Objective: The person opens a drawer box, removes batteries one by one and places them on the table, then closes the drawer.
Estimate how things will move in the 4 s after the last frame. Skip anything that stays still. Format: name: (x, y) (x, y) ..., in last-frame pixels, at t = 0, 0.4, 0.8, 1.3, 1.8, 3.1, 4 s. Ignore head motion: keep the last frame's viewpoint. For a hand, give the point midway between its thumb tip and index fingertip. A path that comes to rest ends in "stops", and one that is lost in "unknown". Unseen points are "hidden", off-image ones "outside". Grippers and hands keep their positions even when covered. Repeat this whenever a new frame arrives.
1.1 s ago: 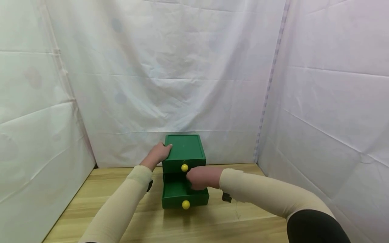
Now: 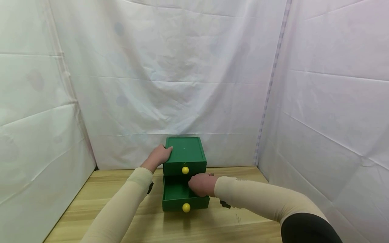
black battery: hidden hidden hidden hidden hidden (191, 179) (199, 166)
right hand: (198, 192) (197, 192) (198, 192) (199, 192) (197, 192) (189, 183) (197, 169)

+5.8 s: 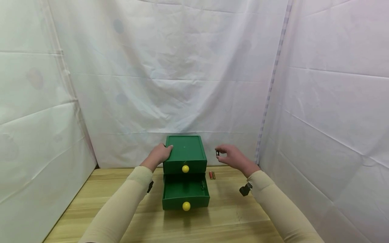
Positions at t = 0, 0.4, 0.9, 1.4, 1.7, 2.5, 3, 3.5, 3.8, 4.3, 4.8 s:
black battery: (218, 153) (218, 153) (217, 156) (217, 159) (217, 161) (216, 161) (218, 164) (217, 166) (217, 167) (216, 170) (216, 172)
right hand: (215, 154) (216, 154) (215, 157) (215, 162) (215, 163) (215, 164) (216, 167) (215, 170) (215, 171) (216, 174) (216, 176)

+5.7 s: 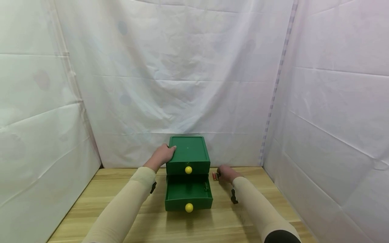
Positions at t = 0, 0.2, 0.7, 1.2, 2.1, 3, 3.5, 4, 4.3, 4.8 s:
right hand: (219, 178) (219, 179) (219, 175) (216, 170) (213, 170) (200, 181) (199, 192) (199, 191) (200, 191) (203, 191)

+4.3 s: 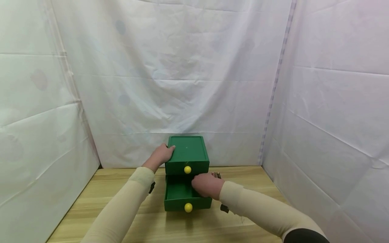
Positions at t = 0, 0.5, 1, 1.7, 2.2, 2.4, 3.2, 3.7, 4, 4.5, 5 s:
green and yellow battery: hidden hidden hidden hidden hidden hidden (194, 189) (194, 186) (194, 184) (195, 180) (198, 178)
right hand: (200, 191) (203, 192) (202, 191) (202, 191) (201, 191) (201, 191) (193, 194) (192, 188) (192, 187) (192, 182) (195, 181)

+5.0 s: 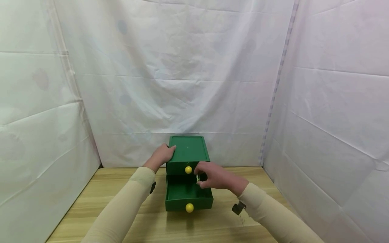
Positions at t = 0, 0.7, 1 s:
green and yellow battery: (198, 178) (204, 175) (206, 173)
right hand: (195, 181) (202, 177) (205, 175)

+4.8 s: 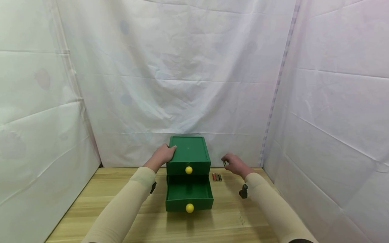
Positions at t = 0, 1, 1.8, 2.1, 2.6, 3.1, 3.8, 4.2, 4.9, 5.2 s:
green and yellow battery: (224, 163) (224, 168) (223, 173) (223, 174) stops
right hand: (224, 166) (223, 171) (223, 176) (222, 177) (222, 179) (223, 179) (221, 173) (214, 176) (192, 219) (190, 220)

